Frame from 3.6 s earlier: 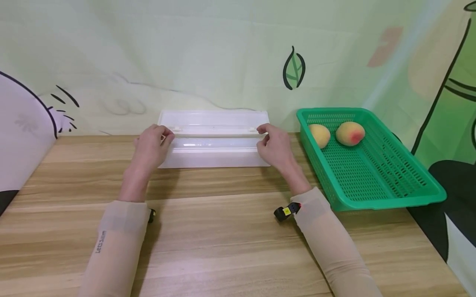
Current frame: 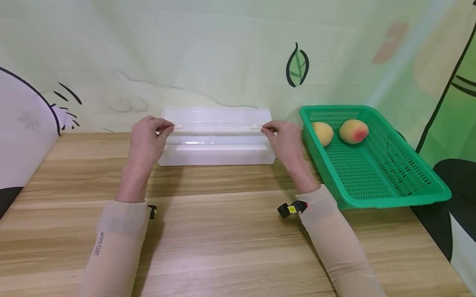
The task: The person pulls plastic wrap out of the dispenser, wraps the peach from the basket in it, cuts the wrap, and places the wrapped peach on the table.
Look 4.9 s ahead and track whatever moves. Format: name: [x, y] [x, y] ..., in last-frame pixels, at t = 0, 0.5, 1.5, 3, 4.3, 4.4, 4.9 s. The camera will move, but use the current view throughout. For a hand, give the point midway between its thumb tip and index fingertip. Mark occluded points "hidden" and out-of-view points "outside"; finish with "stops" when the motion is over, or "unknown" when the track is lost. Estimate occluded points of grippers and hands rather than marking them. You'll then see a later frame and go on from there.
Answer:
clear plastic wrap sheet: [218, 134] [218, 133] [218, 134] [218, 138] [217, 145] [217, 145] [218, 149]
left hand: [176, 129] [175, 127] [172, 128] [168, 137] [163, 148] [163, 149] [162, 155]
right hand: [258, 130] [259, 128] [262, 130] [267, 138] [270, 149] [270, 149] [272, 153]

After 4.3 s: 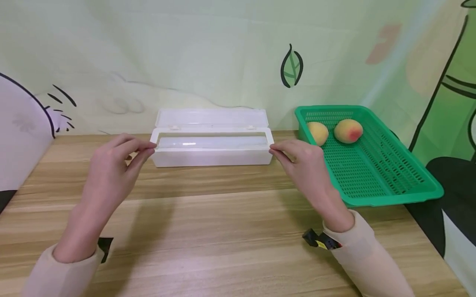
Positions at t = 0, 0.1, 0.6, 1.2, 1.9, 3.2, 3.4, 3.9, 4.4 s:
clear plastic wrap sheet: [213, 146] [213, 146] [213, 150] [214, 149] [214, 149] [214, 169] [214, 171] [214, 180] [214, 183]
left hand: [158, 150] [158, 150] [157, 156] [155, 151] [152, 151] [161, 192] [164, 196] [166, 211] [173, 217]
right hand: [265, 149] [266, 149] [268, 153] [271, 149] [272, 150] [269, 180] [268, 186] [264, 199] [264, 209]

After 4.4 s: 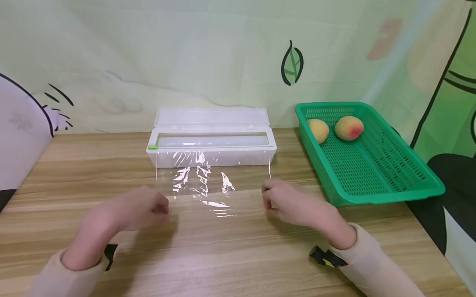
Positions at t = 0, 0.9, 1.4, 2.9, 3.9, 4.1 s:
left hand: [173, 216] [171, 218] [173, 209] [154, 145] [166, 152] [168, 154]
right hand: [265, 207] [263, 214] [267, 217] [275, 205] [315, 131] [318, 126]

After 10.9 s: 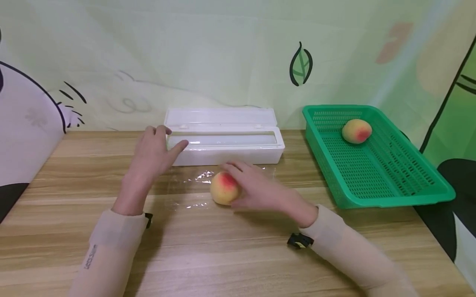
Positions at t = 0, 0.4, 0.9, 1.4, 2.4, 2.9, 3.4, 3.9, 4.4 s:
clear plastic wrap sheet: [210, 179] [210, 179] [220, 179] [220, 180] [221, 172] [220, 168] [221, 163] [224, 158] [227, 155]
yellow peach with red blush: [225, 188] [227, 189] [227, 189] [227, 189] [230, 176] [231, 169] [231, 165] [232, 160] [233, 155]
left hand: [180, 140] [194, 184] [191, 205] [188, 203] [186, 186] [192, 176] [202, 166] [210, 160] [216, 153]
right hand: [224, 184] [248, 191] [252, 202] [253, 199] [255, 189] [256, 178] [258, 166] [258, 155] [260, 148]

